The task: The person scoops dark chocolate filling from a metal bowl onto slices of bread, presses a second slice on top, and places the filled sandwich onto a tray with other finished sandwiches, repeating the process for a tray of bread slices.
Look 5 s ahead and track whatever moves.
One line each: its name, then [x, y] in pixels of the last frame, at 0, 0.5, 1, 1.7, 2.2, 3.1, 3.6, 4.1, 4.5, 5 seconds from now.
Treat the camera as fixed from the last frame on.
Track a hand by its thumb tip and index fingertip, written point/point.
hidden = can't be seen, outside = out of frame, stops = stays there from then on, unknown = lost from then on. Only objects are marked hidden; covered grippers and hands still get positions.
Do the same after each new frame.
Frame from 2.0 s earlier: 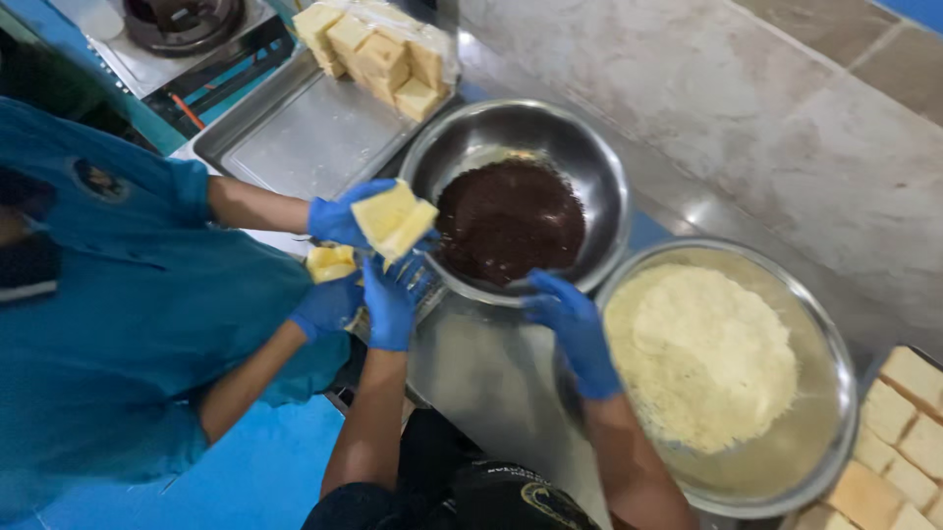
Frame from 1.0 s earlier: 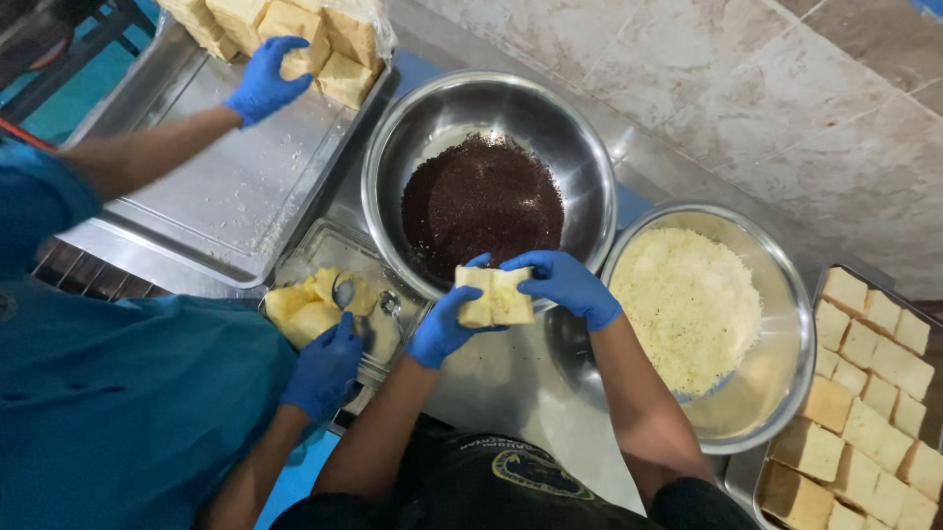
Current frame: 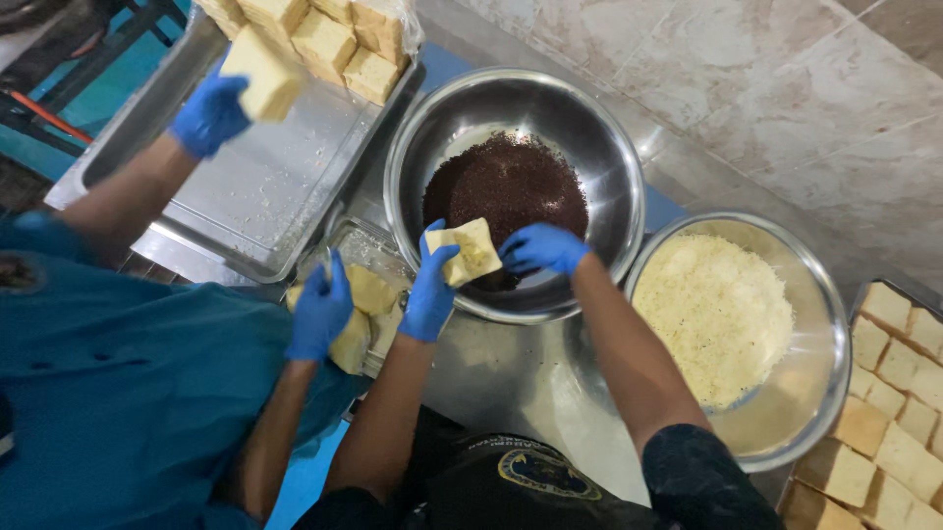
split white bread piece: [464, 252] [507, 242] [507, 241] [507, 234] [513, 239] [506, 232] [530, 270] [610, 319] [647, 333] [685, 345]
left hand: [449, 252]/[443, 222] [494, 231]/[488, 215] [494, 228]/[493, 211] [492, 226]/[491, 209] [498, 225]/[495, 209] [487, 219]/[492, 203] [515, 262]/[520, 235] [601, 311]/[605, 284] [644, 325]/[645, 304] [685, 331]/[678, 315]
right hand: [509, 264]/[501, 261] [535, 228]/[526, 223] [528, 230]/[514, 226] [541, 232]/[528, 225] [539, 212]/[527, 207] [532, 207]/[517, 189] [654, 363]/[650, 344] [664, 379]/[637, 355] [651, 404]/[642, 385] [739, 369]/[728, 355]

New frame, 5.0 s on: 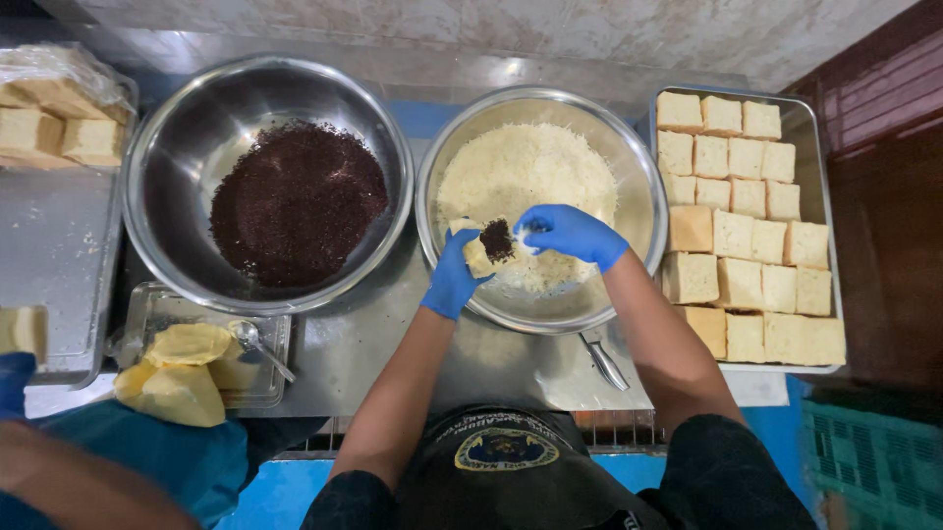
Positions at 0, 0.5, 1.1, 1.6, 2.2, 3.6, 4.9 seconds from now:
split white bread piece: [483, 244] [496, 246] [496, 245] [498, 245] [508, 250] [560, 271] [757, 162]
left hand: [471, 233]/[468, 222] [485, 231]/[480, 216] [487, 231]/[482, 213] [487, 232]/[480, 212] [490, 234]/[486, 215] [522, 244]/[499, 218] [565, 237]/[546, 222]
right hand: [528, 241]/[518, 233] [516, 234]/[507, 223] [521, 229]/[514, 217] [530, 236]/[526, 225] [529, 236]/[519, 223] [544, 268]/[541, 248] [694, 175]/[686, 173]

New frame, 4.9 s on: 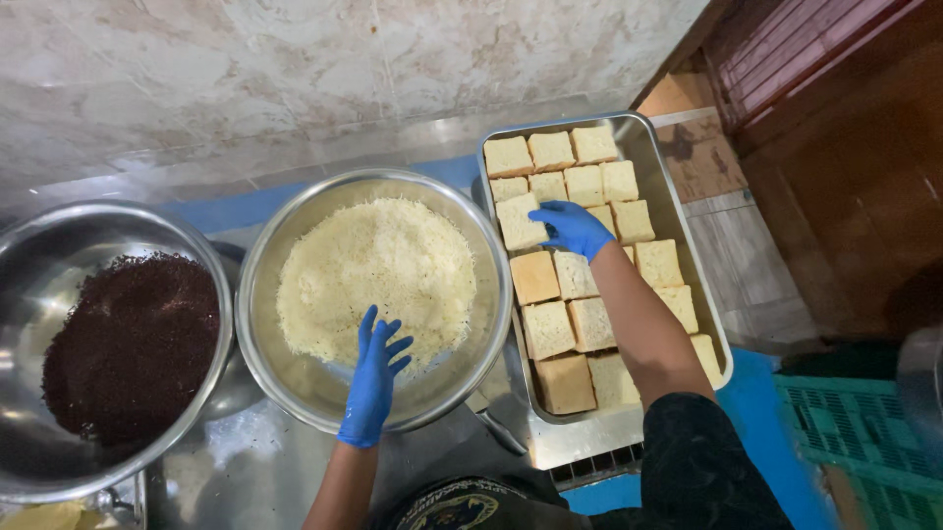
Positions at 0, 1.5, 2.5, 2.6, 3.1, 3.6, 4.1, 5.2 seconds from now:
left hand: [379, 328]/[374, 308] outside outside outside [34, 481]/outside [8, 434]/[50, 394] [18, 420]/[59, 383] [11, 416]/[55, 379]
right hand: [533, 214]/[531, 210] [3, 464]/[2, 431] [126, 385]/[127, 365] [124, 410]/[105, 394] [139, 436]/[142, 428] [30, 394]/[37, 387] [36, 390]/[39, 387] [57, 392]/[53, 395]

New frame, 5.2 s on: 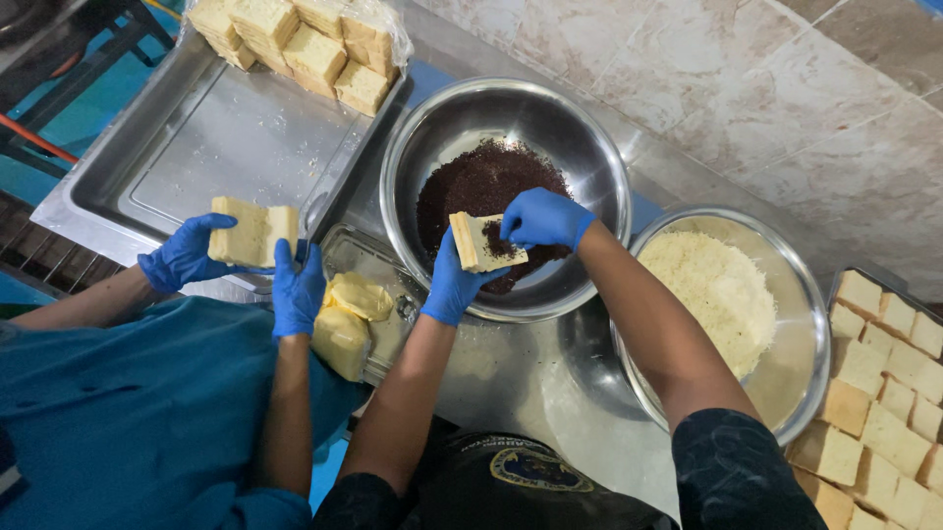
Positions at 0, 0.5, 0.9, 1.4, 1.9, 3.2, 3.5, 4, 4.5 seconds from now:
split white bread piece: [488, 241] [490, 243] [489, 243] [479, 246] [521, 271] [654, 350] [664, 351] [678, 350] [679, 349]
small metal spoon: hidden hidden hidden hidden hidden hidden [648, 377] [707, 354] [717, 351]
left hand: [453, 225]/[485, 219] [457, 227]/[486, 220] [454, 226]/[486, 221] [472, 244]/[474, 224] [534, 290]/[517, 254] [667, 377]/[651, 327] [665, 355]/[655, 322] [681, 350]/[682, 323] [675, 341]/[682, 322]
right hand: [517, 240]/[503, 237] [519, 228]/[506, 224] [512, 241]/[497, 234] [522, 235]/[508, 225] [639, 348]/[628, 327] [631, 394]/[622, 378] [653, 388]/[642, 377] [709, 367]/[701, 350] [715, 362]/[705, 346]

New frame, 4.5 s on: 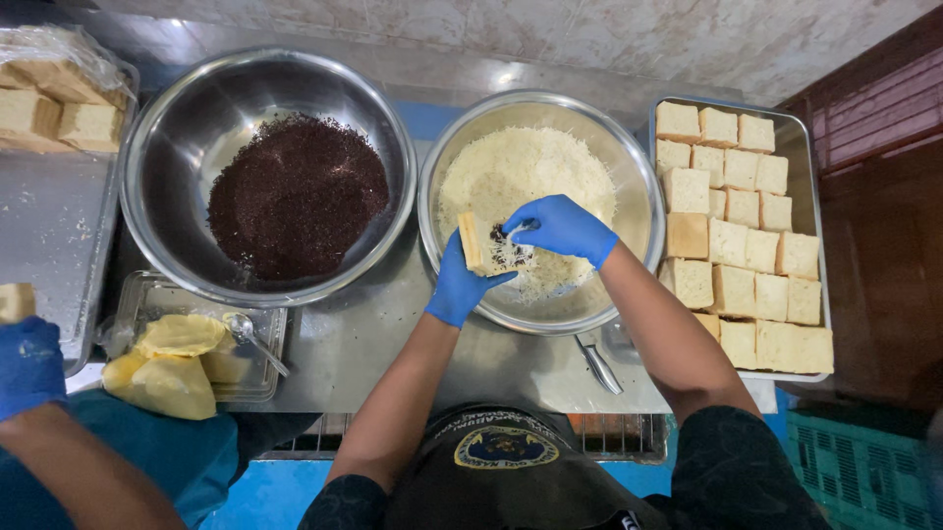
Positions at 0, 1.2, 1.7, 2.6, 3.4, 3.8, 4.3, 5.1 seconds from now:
split white bread piece: [488, 244] [499, 246] [477, 253] [584, 262] [733, 198] stops
split white bread piece: [15, 302] [15, 302] [15, 302] [15, 302] [15, 302] [15, 302] [15, 302] [242, 281]
left hand: [477, 238]/[486, 218] [468, 230]/[491, 219] [451, 238]/[474, 224] [560, 253]/[552, 223] [578, 244]/[561, 226] [565, 244]/[548, 226] [378, 252]/[371, 237] [191, 320]/[201, 296]
right hand: [518, 243]/[507, 231] [526, 237]/[514, 222] [546, 226]/[552, 205] [573, 268]/[569, 260] [716, 199]/[710, 198] [714, 202]/[724, 189] [589, 238]/[585, 227] [229, 281]/[226, 257]

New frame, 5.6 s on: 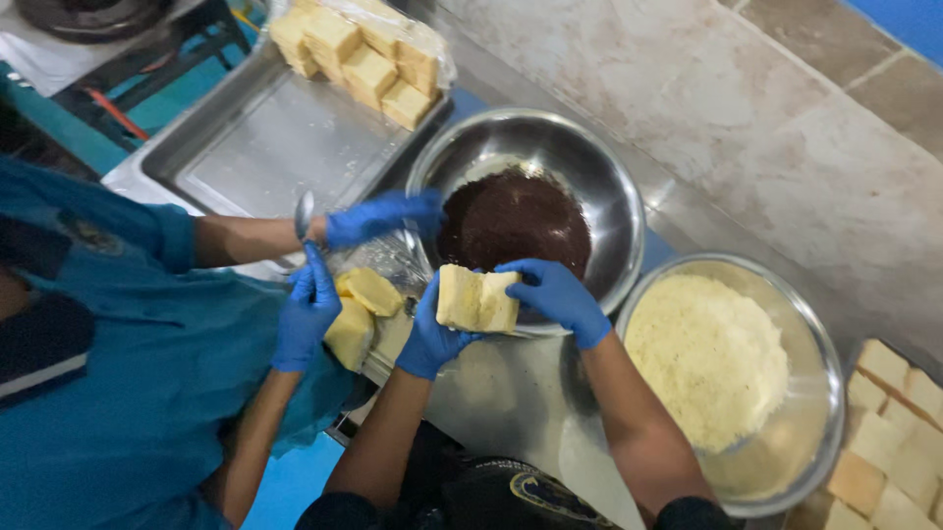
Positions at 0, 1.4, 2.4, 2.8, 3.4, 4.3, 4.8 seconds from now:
split white bread piece: [477, 299] [481, 243] [526, 252] [515, 245] [489, 232] [507, 248] [509, 247]
left hand: [436, 276]/[477, 271] [465, 269]/[459, 241] [494, 258]/[493, 242] [489, 252]/[486, 239] [455, 245]/[455, 233] [479, 253]/[482, 238] [481, 250]/[497, 242]
right hand: [511, 291]/[501, 271] [507, 303]/[498, 297] [526, 255]/[515, 250] [522, 256]/[510, 250] [516, 285]/[509, 272] [525, 256]/[516, 247] [511, 262]/[499, 256]

